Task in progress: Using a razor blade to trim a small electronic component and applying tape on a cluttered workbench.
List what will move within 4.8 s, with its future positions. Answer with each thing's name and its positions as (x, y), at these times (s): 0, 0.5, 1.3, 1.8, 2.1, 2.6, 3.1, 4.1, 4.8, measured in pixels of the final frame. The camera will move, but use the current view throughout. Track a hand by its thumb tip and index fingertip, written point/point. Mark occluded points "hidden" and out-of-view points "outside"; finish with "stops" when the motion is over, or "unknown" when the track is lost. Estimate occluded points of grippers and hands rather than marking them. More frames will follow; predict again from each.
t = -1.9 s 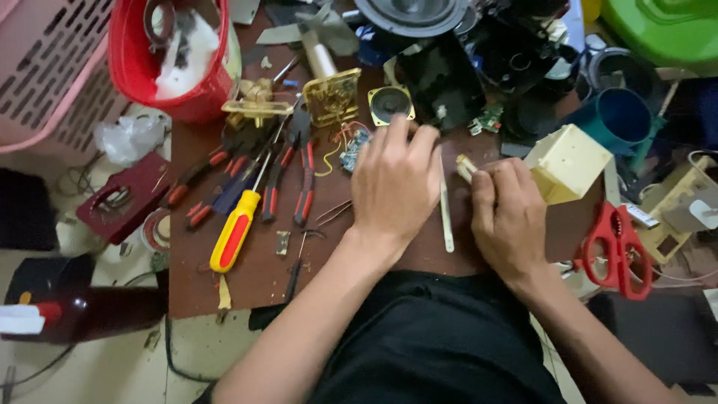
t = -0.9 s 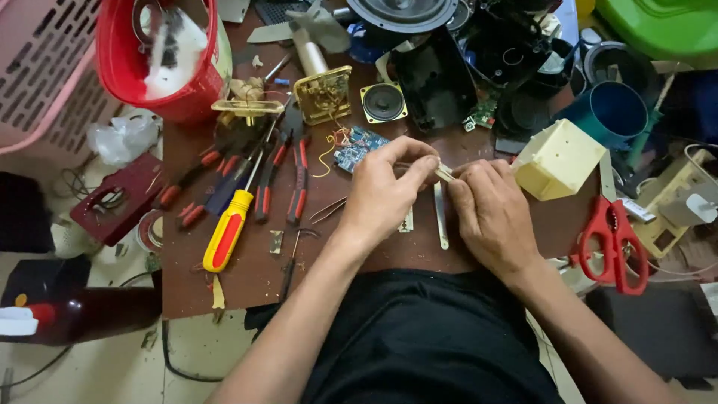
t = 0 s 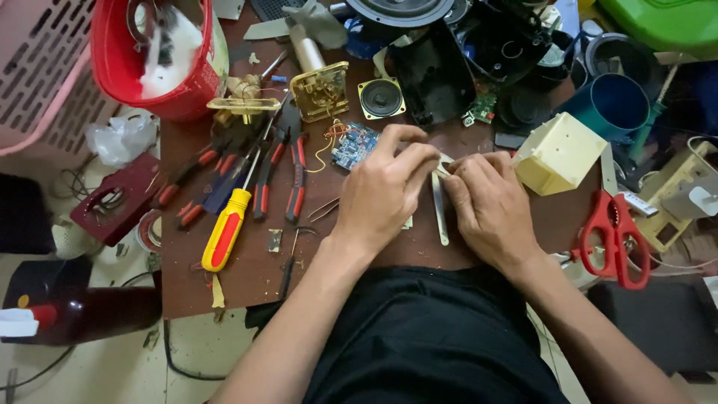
double-edge razor blade: (407, 222) (407, 222) (407, 222) (407, 222) (407, 222) (407, 222) (412, 200) (422, 152) (419, 171)
left hand: (437, 161)/(437, 157) (431, 154)/(433, 153) (432, 100)/(430, 95) (402, 148)/(404, 144) (385, 209)/(395, 194) (396, 211)/(406, 200) (403, 212)/(402, 193) (413, 152)/(416, 150) (419, 177)/(421, 187)
right hand: (447, 178)/(457, 188) (452, 174)/(459, 186) (442, 172)/(459, 186) (439, 180)/(458, 182) (440, 180)/(456, 183) (439, 179)/(457, 182) (439, 179)/(458, 182) (430, 193)/(454, 136) (433, 198)/(440, 147)

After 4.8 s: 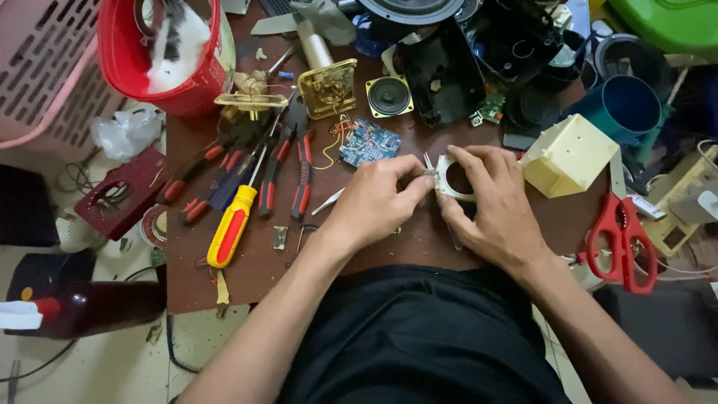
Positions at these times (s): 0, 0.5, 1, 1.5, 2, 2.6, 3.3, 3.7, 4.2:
cream plastic plate with round hole: (455, 178) (454, 179) (456, 179) (457, 178) (459, 177) (459, 165) (474, 193) (486, 194) (493, 191)
left hand: (428, 179)/(429, 188) (428, 183)/(428, 191) (428, 184)/(427, 192) (430, 179)/(430, 187) (430, 182)/(428, 193) (426, 173)/(429, 181) (423, 171)/(427, 177) (423, 171)/(427, 175) (430, 173)/(434, 171)
right hand: (441, 200)/(449, 148) (441, 197)/(448, 148) (442, 198)/(450, 148) (441, 197)/(450, 147) (442, 196)/(450, 146) (456, 187)/(441, 166) (453, 187)/(461, 175) (461, 182)/(472, 175) (471, 172)/(482, 168)

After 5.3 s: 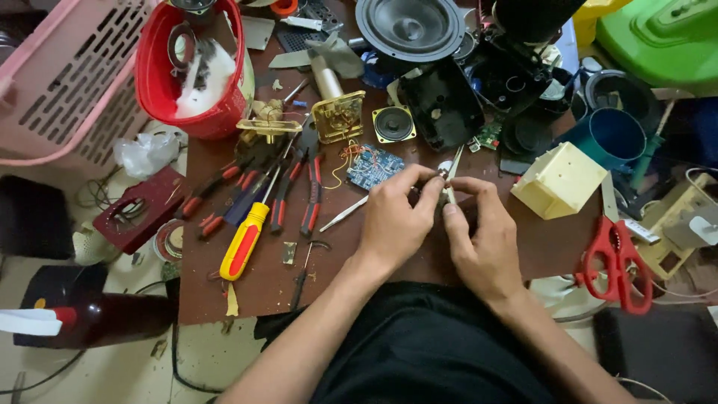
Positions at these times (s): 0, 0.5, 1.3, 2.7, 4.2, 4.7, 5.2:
double-edge razor blade: (442, 176) (446, 180) (442, 176) (437, 169) (431, 177) stops
left hand: (442, 179)/(442, 179) (442, 183)/(443, 184) (441, 180)/(442, 181) (433, 175)/(436, 179) (431, 184)/(432, 190) (427, 184)/(431, 188) (423, 183)/(428, 188)
right hand: (452, 207)/(454, 180) (456, 203)/(459, 178) (444, 205)/(456, 179) (447, 191)/(443, 177) (445, 194)/(440, 182) (444, 195)/(438, 184) (441, 197)/(433, 187)

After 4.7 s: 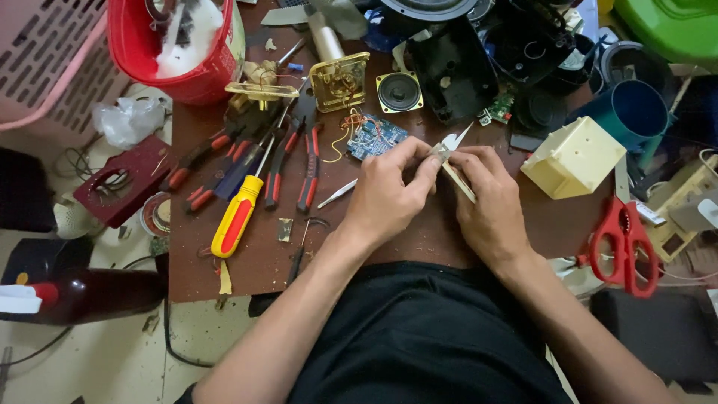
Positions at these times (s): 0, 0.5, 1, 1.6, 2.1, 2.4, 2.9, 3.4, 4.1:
double-edge razor blade: (439, 153) (435, 152) (432, 158) (432, 157) (428, 156) (430, 159) (425, 161) stops
left hand: (436, 160)/(439, 165) (431, 158)/(436, 164) (428, 162)/(429, 176) (432, 164)/(430, 170) (426, 162)/(427, 174) (428, 167)/(426, 174) (427, 166)/(427, 181) stops

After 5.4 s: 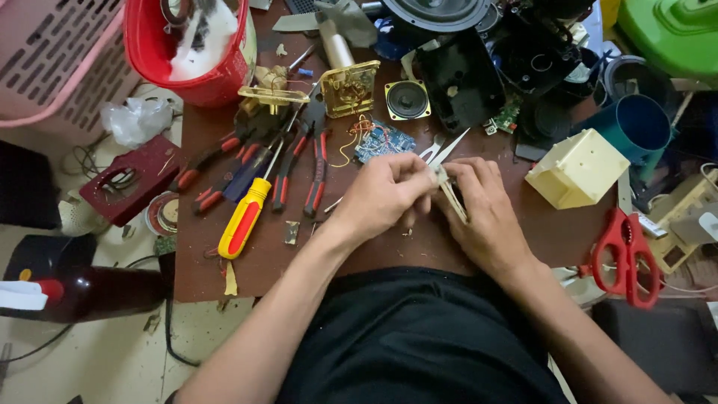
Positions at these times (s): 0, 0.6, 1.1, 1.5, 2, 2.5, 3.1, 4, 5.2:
left hand: (436, 178)/(438, 191) (432, 184)/(432, 194) (428, 169)/(415, 144) (436, 184)/(450, 175) (440, 197)/(441, 186) (442, 195)/(446, 187) (443, 188)/(444, 193) (441, 184)/(445, 184) (438, 177)/(444, 177)
right hand: (431, 194)/(443, 172) (430, 194)/(441, 176) (440, 186)/(444, 174) (442, 188)/(441, 190) (445, 198)/(447, 200) (447, 196)/(447, 204) (446, 196)/(449, 207) (449, 192)/(450, 201) (442, 192)/(443, 196)

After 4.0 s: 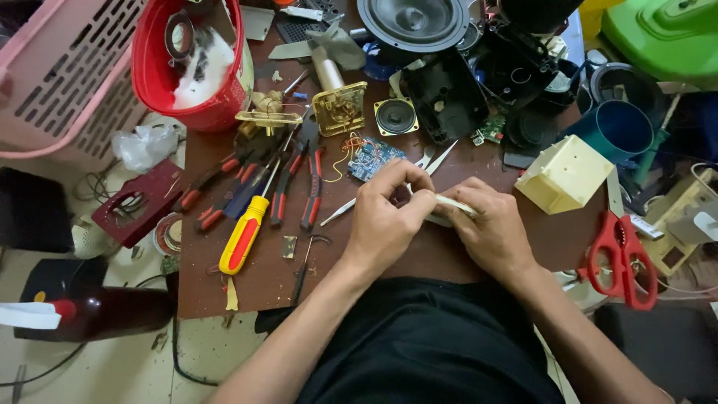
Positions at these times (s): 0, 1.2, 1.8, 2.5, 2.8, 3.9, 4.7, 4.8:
left hand: (428, 194)/(431, 195) (426, 188)/(432, 187) (421, 185)/(428, 188) (403, 180)/(418, 186) (424, 181)/(418, 184) (428, 198)/(428, 197) (421, 195)/(418, 192) (414, 183)/(414, 183)
right hand: (440, 202)/(441, 210) (433, 202)/(434, 206) (435, 205)/(431, 207) (447, 189)/(447, 173) (453, 184)/(453, 164) (446, 197)/(436, 184) (429, 207)/(425, 184) (429, 199)/(428, 180)

